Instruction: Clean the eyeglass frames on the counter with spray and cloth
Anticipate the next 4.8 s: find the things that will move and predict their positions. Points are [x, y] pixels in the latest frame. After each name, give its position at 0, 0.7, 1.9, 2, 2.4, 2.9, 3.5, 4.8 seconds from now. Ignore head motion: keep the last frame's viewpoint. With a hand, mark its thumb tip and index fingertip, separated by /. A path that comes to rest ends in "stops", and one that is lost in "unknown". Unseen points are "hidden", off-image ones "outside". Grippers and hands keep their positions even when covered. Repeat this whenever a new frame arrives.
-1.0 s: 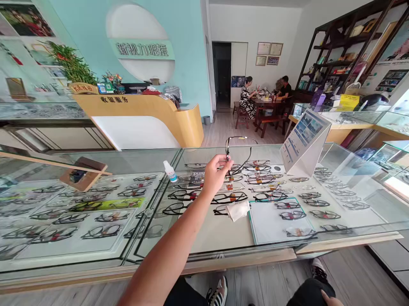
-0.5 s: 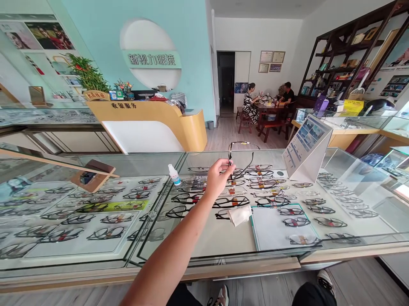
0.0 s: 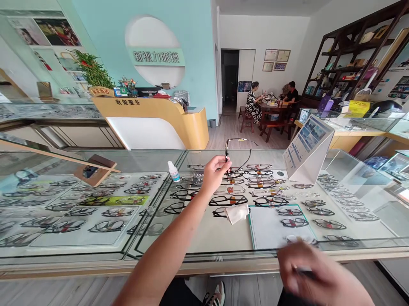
black-framed eyeglasses with yellow sticker: [230, 156] [232, 159] [244, 153] [245, 153] [240, 158] [237, 161] [229, 168] [242, 159]
small white spray bottle with blue label: [174, 172] [174, 172] [170, 161] [177, 156] [211, 162] [216, 163] [219, 165] [175, 163]
left hand: [232, 162]/[229, 162] [237, 169]/[230, 166] [182, 164]/[168, 158] [183, 153]/[173, 149] [213, 151]/[215, 150] [217, 154]/[222, 159] [219, 156]/[220, 167] [187, 163]/[180, 160]
right hand: [281, 286]/[284, 295] [230, 177]/[228, 161] [236, 168]/[235, 160] [236, 167]/[234, 160] [235, 167]/[231, 160] [234, 167]/[229, 165] [226, 175]/[222, 176] [238, 162]/[235, 160]

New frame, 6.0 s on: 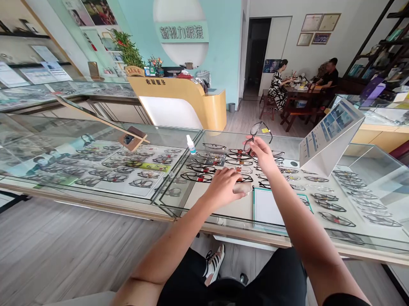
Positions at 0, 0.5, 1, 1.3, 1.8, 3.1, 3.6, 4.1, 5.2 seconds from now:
black-framed eyeglasses with yellow sticker: [253, 137] [257, 135] [256, 137] [251, 141] [245, 143] [246, 143] [247, 143] [245, 142] [244, 140]
beige cleaning cloth: [242, 188] [231, 147] [238, 152] [240, 154] [237, 155] [239, 152] [238, 151] [238, 151] [235, 153]
left hand: [244, 194]/[243, 184] [231, 143]/[228, 142] [237, 144]/[239, 146] [241, 147]/[247, 149] [242, 145]/[248, 156] [248, 158]/[249, 153] [248, 158]/[249, 152] [248, 152]/[246, 154] [241, 149]/[242, 152]
right hand: [248, 142]/[245, 139] [251, 139]/[249, 137] [252, 139]/[247, 141] [249, 141]/[243, 145] [243, 145]/[236, 147] [246, 144]/[238, 146] [247, 143]/[240, 153] [245, 144]/[236, 148] [237, 159]/[235, 142]

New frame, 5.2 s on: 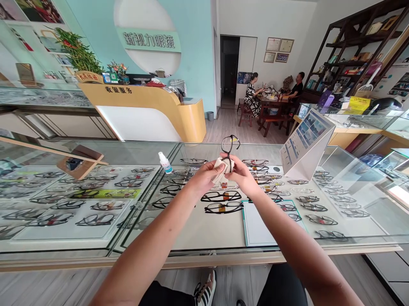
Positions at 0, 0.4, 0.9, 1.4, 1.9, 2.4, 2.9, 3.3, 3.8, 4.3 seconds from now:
right hand: [222, 176]/[219, 157] [222, 181]/[217, 155] [221, 185]/[217, 157] [218, 184]/[216, 157] [215, 183]/[213, 160] [218, 184]/[215, 157] [221, 182]/[216, 158] [221, 183]/[216, 160] [219, 185]/[215, 161] [222, 182]/[217, 160]

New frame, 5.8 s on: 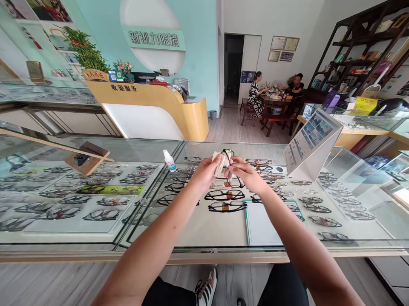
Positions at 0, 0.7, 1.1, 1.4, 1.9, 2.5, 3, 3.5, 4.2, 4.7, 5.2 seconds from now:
left hand: [225, 154]/[230, 164] [231, 164]/[229, 161] [233, 168]/[227, 163] [232, 164]/[228, 163] [232, 163]/[226, 162] [228, 157]/[223, 164] [221, 152]/[224, 161] [229, 164]/[227, 159] [224, 160]/[226, 164] [223, 154]/[223, 164] [233, 165]/[228, 162]

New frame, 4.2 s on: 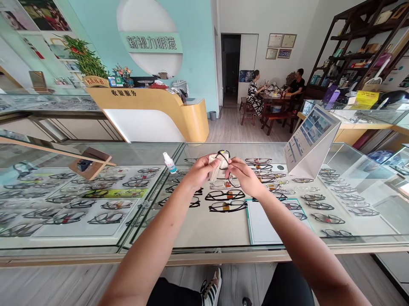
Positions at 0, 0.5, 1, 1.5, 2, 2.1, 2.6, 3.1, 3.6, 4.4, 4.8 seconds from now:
black-framed eyeglasses with yellow sticker: [229, 165] [227, 167] [229, 165] [227, 165] [245, 153] [246, 152] [241, 155] [235, 163] [235, 158] [242, 104] [237, 105]
beige cleaning cloth: [217, 165] [217, 166] [220, 160] [217, 165] [216, 164] [217, 165] [210, 165] [216, 168] [213, 167] [197, 128] [197, 127]
left hand: [223, 161]/[225, 164] [221, 155]/[223, 165] [231, 165]/[227, 162] [219, 152]/[221, 163] [219, 151]/[222, 156] [220, 152]/[223, 157] [223, 163]/[214, 169] [232, 168]/[226, 150] [228, 165]/[218, 149] [230, 116]/[190, 85] [228, 118]/[195, 91]
right hand: [227, 163]/[225, 179] [225, 166]/[223, 182] [228, 162]/[226, 178] [225, 166]/[222, 180] [248, 149]/[241, 161] [249, 150]/[241, 160] [243, 155]/[239, 168] [240, 164]/[242, 178] [248, 153]/[244, 156] [259, 123]/[286, 71] [256, 127]/[266, 93]

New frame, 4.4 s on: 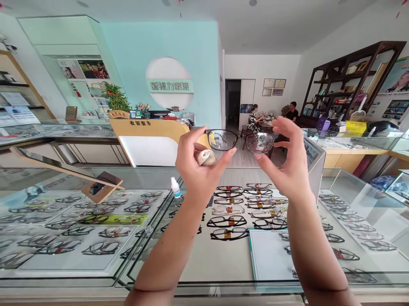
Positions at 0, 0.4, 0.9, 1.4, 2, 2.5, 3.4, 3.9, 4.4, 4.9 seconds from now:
beige cleaning cloth: [206, 158] [206, 157] [211, 156] [211, 157] [213, 160] [215, 161] [214, 160] stops
left hand: [232, 148]/[204, 129] [231, 150]/[207, 132] [235, 149]/[212, 135] [235, 148]/[211, 134] [237, 151]/[213, 136] [239, 152]/[213, 136] [238, 151]/[214, 135] [234, 149]/[213, 136] [233, 148]/[214, 135] [237, 152]/[209, 135]
right hand: [255, 154]/[270, 120] [252, 157]/[259, 133] [258, 152]/[265, 125] [254, 152]/[262, 129] [250, 152]/[262, 136] [250, 152]/[262, 136] [252, 152]/[264, 134] [253, 153]/[263, 133] [255, 153]/[263, 132] [254, 153]/[260, 136]

